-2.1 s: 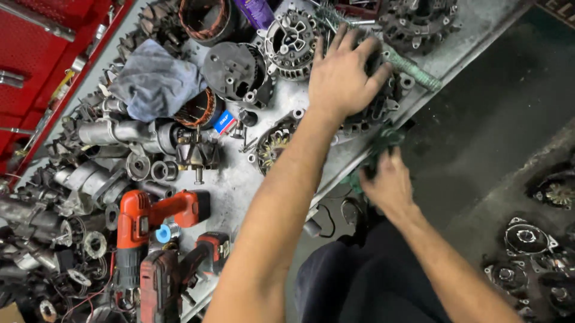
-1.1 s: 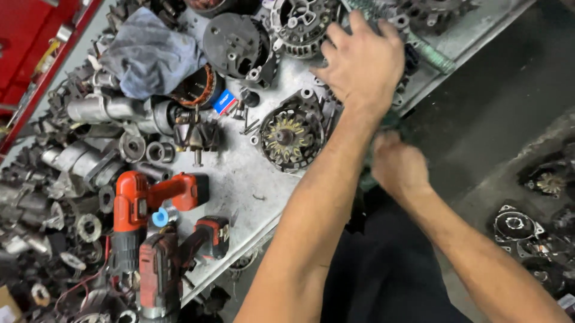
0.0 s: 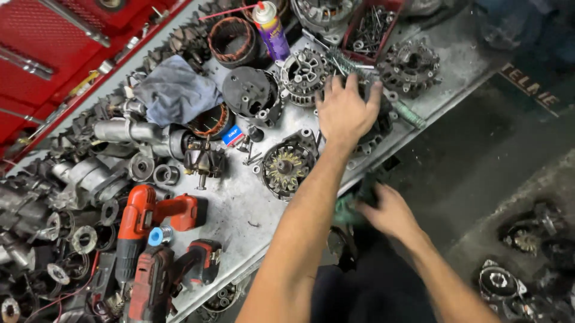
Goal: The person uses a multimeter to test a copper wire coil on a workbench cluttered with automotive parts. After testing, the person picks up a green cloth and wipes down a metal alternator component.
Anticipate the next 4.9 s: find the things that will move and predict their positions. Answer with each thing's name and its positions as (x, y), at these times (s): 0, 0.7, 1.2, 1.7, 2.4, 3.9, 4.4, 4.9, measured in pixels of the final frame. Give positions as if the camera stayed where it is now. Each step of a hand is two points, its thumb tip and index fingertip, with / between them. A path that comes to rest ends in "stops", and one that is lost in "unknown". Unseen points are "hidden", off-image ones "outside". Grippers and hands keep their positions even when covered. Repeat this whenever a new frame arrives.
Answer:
green cloth: (354, 205) (384, 155) (406, 119) (378, 81) (350, 106) (347, 122) (284, 181) (229, 234)
alternator with black rear cover: (365, 121) (365, 121) (365, 121) (365, 121) (361, 130) (367, 152) (312, 191) (258, 228)
left hand: (371, 85)/(347, 78) (376, 221)/(370, 203) (332, 133)/(312, 125) (318, 110)/(304, 103) (344, 93)/(308, 85) (372, 177)/(351, 172) unknown

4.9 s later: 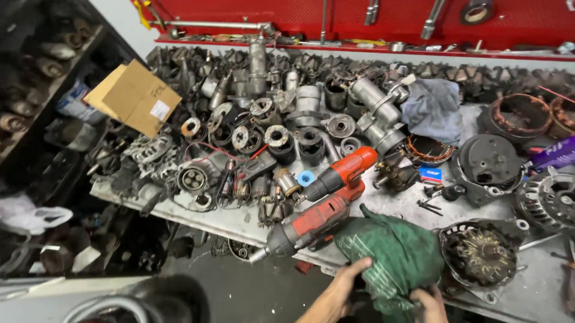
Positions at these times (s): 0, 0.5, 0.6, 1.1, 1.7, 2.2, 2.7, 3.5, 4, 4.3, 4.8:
green cloth: (394, 256) (398, 241) (400, 238) (397, 248) (394, 262) (378, 294) outside outside outside outside outside
alternator with black rear cover: (388, 267) (389, 253) (391, 252) (388, 261) (400, 244) (410, 231) stops
left hand: (369, 260)/(378, 265) (374, 225)/(391, 238) (378, 222)/(393, 237) (364, 254)/(375, 259) (376, 277)/(373, 263) (376, 322)/(382, 297) outside outside outside outside outside

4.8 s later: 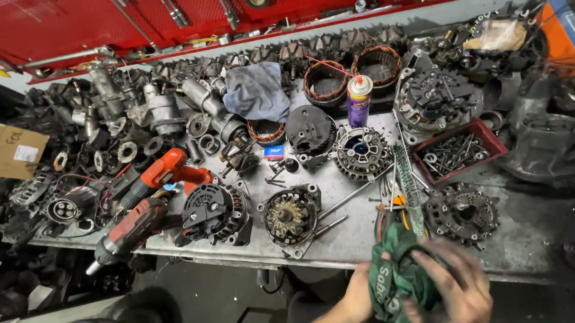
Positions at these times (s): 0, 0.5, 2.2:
green cloth: (402, 274) (417, 261) (365, 295)
left hand: (382, 260)/(394, 280) (365, 253)/(414, 253) unknown
right hand: (401, 287)/(419, 251) (396, 267)/(408, 256) outside/(374, 277)

